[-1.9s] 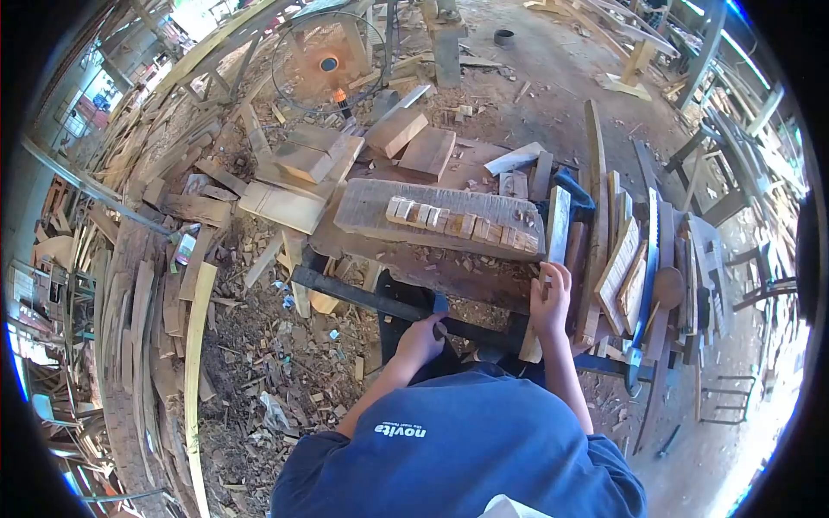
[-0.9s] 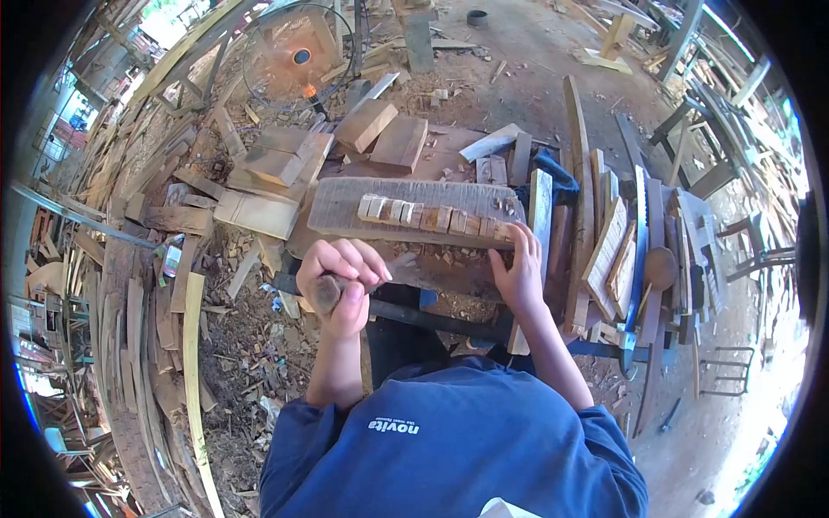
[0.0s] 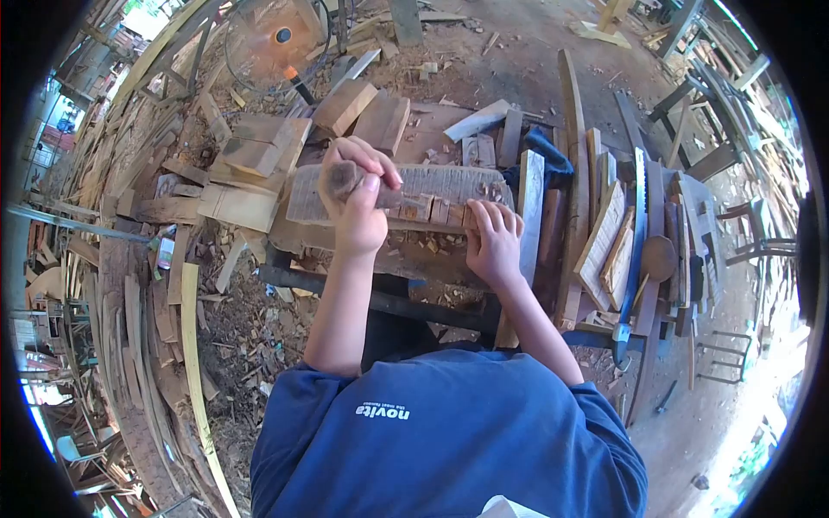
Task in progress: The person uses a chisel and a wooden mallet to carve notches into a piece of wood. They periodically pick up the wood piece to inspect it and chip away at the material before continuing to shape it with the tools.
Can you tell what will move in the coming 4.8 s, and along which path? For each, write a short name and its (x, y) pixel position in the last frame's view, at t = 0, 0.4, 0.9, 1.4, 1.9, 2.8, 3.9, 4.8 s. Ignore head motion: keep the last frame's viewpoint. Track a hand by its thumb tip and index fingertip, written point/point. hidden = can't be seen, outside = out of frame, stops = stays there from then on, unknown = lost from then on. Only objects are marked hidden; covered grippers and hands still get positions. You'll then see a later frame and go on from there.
wood-handled chisel: (360, 185) (386, 164) (419, 120) (427, 108) (434, 119) (442, 115) (447, 121) (413, 112)
wooden batten mallet: (527, 240) (527, 240) (527, 240) (527, 240) (527, 240) (527, 240) (483, 58) (604, 95)
left hand: (375, 172)/(372, 166) (408, 152)/(400, 148) (443, 107)/(435, 111) (454, 97)/(443, 99) (461, 118)/(452, 118) (468, 109)/(461, 115) (470, 119)/(465, 127) (438, 111)/(434, 120)
right hand: (475, 233)/(475, 202) (475, 233)/(477, 201) (477, 232)/(476, 198) (477, 230)/(477, 198) (476, 230)/(476, 198) (515, 287)/(545, 239) (571, 142)/(584, 115) (607, 174)/(607, 139)

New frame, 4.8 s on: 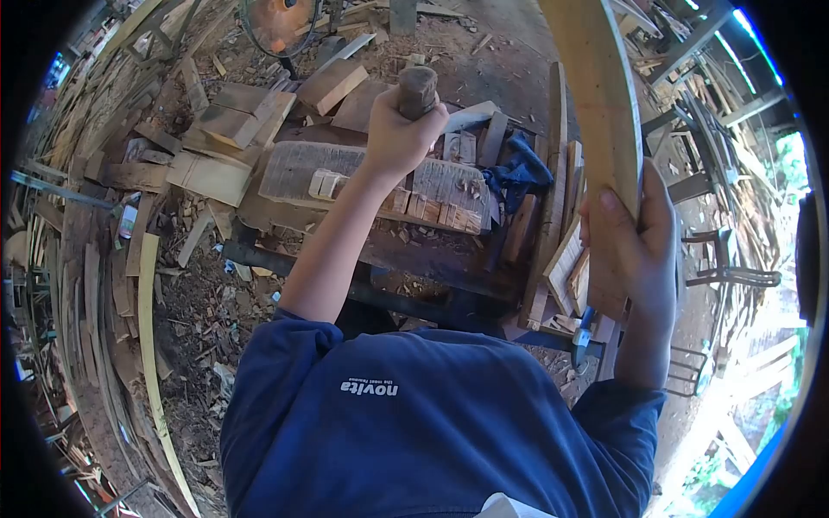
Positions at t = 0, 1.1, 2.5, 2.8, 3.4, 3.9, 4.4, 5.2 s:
wood-handled chisel: (416, 101) (422, 100) (422, 114) (420, 129) (422, 138) (403, 176) (396, 216) (388, 259)
wooden batten mallet: (605, 117) (478, 75) (533, 62) (439, 94) (436, 110) (517, 227) (501, 227) (500, 229)
left hand: (441, 104)/(436, 112) (447, 112)/(440, 120) (443, 122)/(440, 130) (447, 129)/(445, 132) (459, 140)/(455, 133) (429, 176)/(421, 179) (423, 202)/(414, 203) (416, 240)/(405, 243)
right hand: (603, 191)/(606, 159) (524, 150)/(532, 119) (514, 106)/(519, 88) (481, 146)/(489, 127) (483, 184)/(494, 160) (505, 265)/(528, 247) (491, 266)/(507, 244) (413, 227)/(423, 190)

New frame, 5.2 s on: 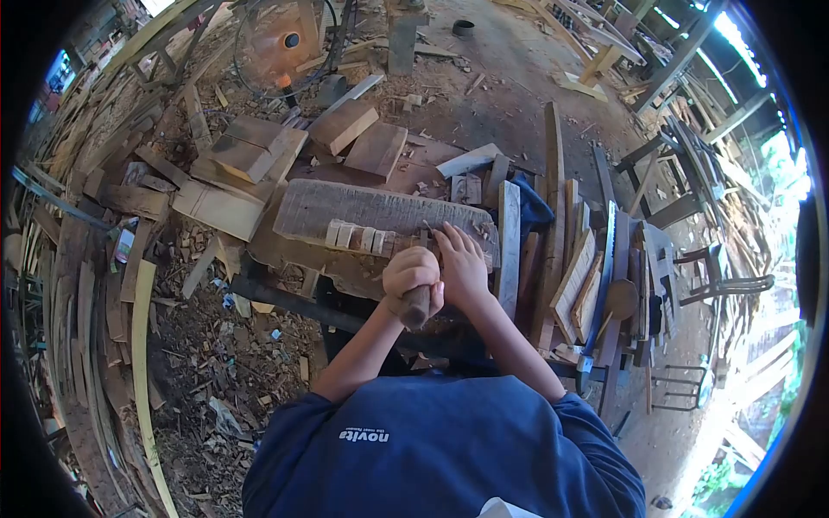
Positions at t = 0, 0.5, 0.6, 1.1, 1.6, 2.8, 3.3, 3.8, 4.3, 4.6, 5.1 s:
wood-handled chisel: (417, 295) (344, 220) (335, 214) (338, 213) (336, 215) (342, 237) (418, 154) (449, 141) (463, 146) (464, 152) (471, 159)
notched wood piece: (400, 243) (400, 243) (400, 243) (387, 243) (393, 244) (420, 242) stops
left hand: (443, 278)/(433, 280) (309, 211)/(310, 215) (295, 203)/(299, 208) (296, 201)/(307, 206) (297, 203)/(312, 208) (309, 216)/(307, 213) (440, 136)/(427, 141) (471, 134)/(462, 136) (486, 146)/(479, 142) (478, 148)/(473, 151) (489, 164)/(481, 161)
right hand: (430, 266)/(439, 231) (429, 266)/(441, 234) (431, 266)/(440, 234) (442, 255)/(427, 220) (441, 241)/(445, 224) (451, 252)/(459, 235) (450, 250)/(462, 240) (451, 248)/(464, 237) (450, 245)/(464, 235) (494, 255)/(513, 235) (529, 281)/(538, 263)

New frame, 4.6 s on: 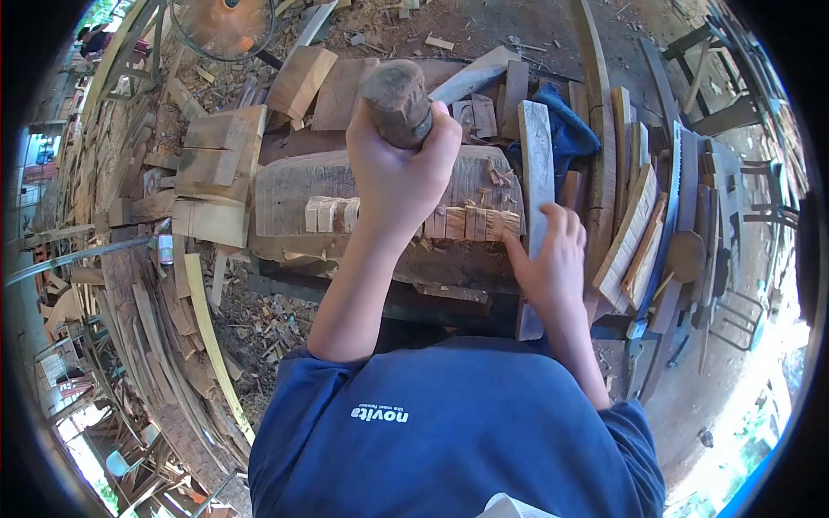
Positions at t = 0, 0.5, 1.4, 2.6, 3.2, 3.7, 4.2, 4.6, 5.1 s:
wood-handled chisel: (405, 120) (425, 128) (418, 147) (308, 250) (377, 279) (379, 308) (377, 320) (361, 337) (377, 332)
notched wood piece: (420, 221) (420, 221) (420, 221) (420, 221) (382, 226) (400, 266) (403, 305) (399, 330) (393, 384)
wooden batten mallet: (538, 215) (556, 222) (452, 100) (560, 211) (543, 199) stops
left hand: (434, 103)/(423, 113) (459, 129)/(444, 124) (453, 139)/(439, 119) (250, 250)/(265, 260) (398, 265)/(397, 270) (400, 302)/(405, 280) (395, 329)/(403, 291) (378, 345)/(399, 315) (383, 354)/(403, 333)
right hand: (508, 237)/(534, 206) (562, 263)/(577, 230) (618, 288)/(678, 184) (557, 246)/(580, 222) (421, 289)/(438, 266) (416, 300)/(429, 295) (413, 331)/(438, 322) (449, 333)/(466, 341) (492, 324)/(473, 293)

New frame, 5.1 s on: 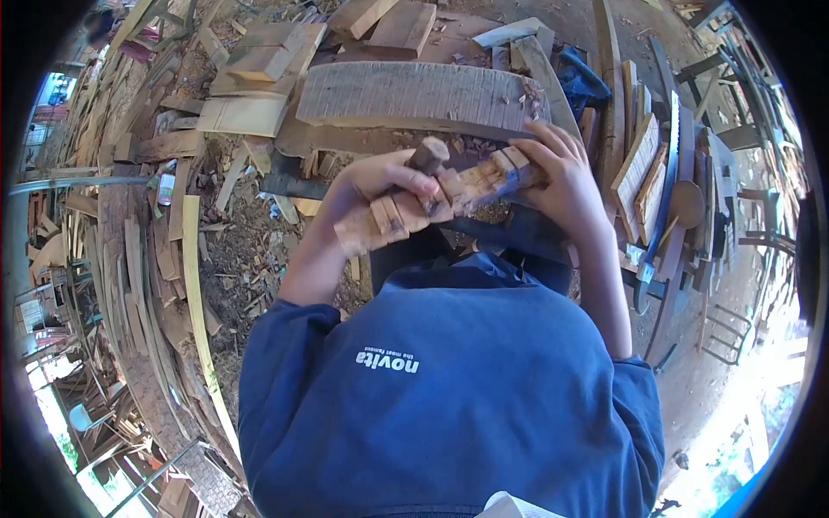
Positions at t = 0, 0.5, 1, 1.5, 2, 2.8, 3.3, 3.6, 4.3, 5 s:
wood-handled chisel: (424, 168) (427, 166) (391, 242) (383, 194) (385, 184) (413, 75) (500, 48) (519, 38) (514, 33) (538, 15)
notched wood piece: (443, 198) (445, 199) (448, 199) (427, 111) (426, 103) (415, 89) stops
wooden batten mallet: (560, 117) (560, 117) (560, 117) (560, 117) (560, 117) (560, 117) (560, 117) (560, 117) (563, 132) (709, 47)
left hand: (428, 187)/(446, 181) (424, 175)/(440, 184) (427, 172)/(451, 178) (371, 144)/(370, 162) (363, 140)/(367, 159) (451, 58)/(429, 51) (527, 40)/(518, 28) (539, 43)/(538, 26) outside/(520, 12) (562, 28)/(557, 11)
right hand: (531, 183)/(520, 135) (532, 213)/(530, 165) (532, 214)/(529, 171) (504, 135)/(525, 101) (491, 122)/(510, 88) (524, 147)/(532, 115) (529, 155)/(532, 114) (524, 157)/(531, 113) (557, 175)/(583, 135) (719, 91)/(715, 49)

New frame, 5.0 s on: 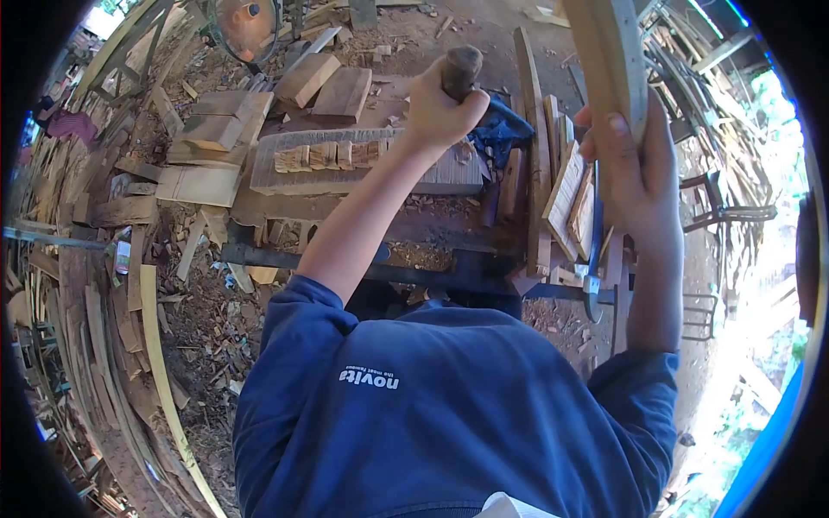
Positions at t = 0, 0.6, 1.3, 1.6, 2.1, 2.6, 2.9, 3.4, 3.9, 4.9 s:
wood-handled chisel: (457, 80) (465, 97) (428, 71) (430, 78) (438, 82) (446, 83) (448, 89) (451, 87) (444, 86) (393, 106)
wooden batten mallet: (611, 71) (491, 79) (697, 54) (685, 65) (735, 57) (621, 60) (484, 66) (478, 52) (470, 58) (655, 135)
left hand: (478, 89)/(474, 74) (483, 102)/(479, 89) (452, 82)/(447, 78) (453, 89)/(448, 80) (459, 90)/(452, 74) (463, 96)/(459, 77) (473, 93)/(470, 76) (471, 94)/(466, 77) (468, 88)/(464, 75) (418, 111)/(401, 102)
right hand: (609, 116)/(607, 78) (563, 140)/(560, 114) (700, 76)/(675, 76) (695, 89)/(676, 83) (726, 67)/(682, 52) (589, 67)/(584, 31) (540, 121)/(544, 94) (527, 106)/(530, 91) (535, 100)/(525, 85) (660, 166)/(650, 146)

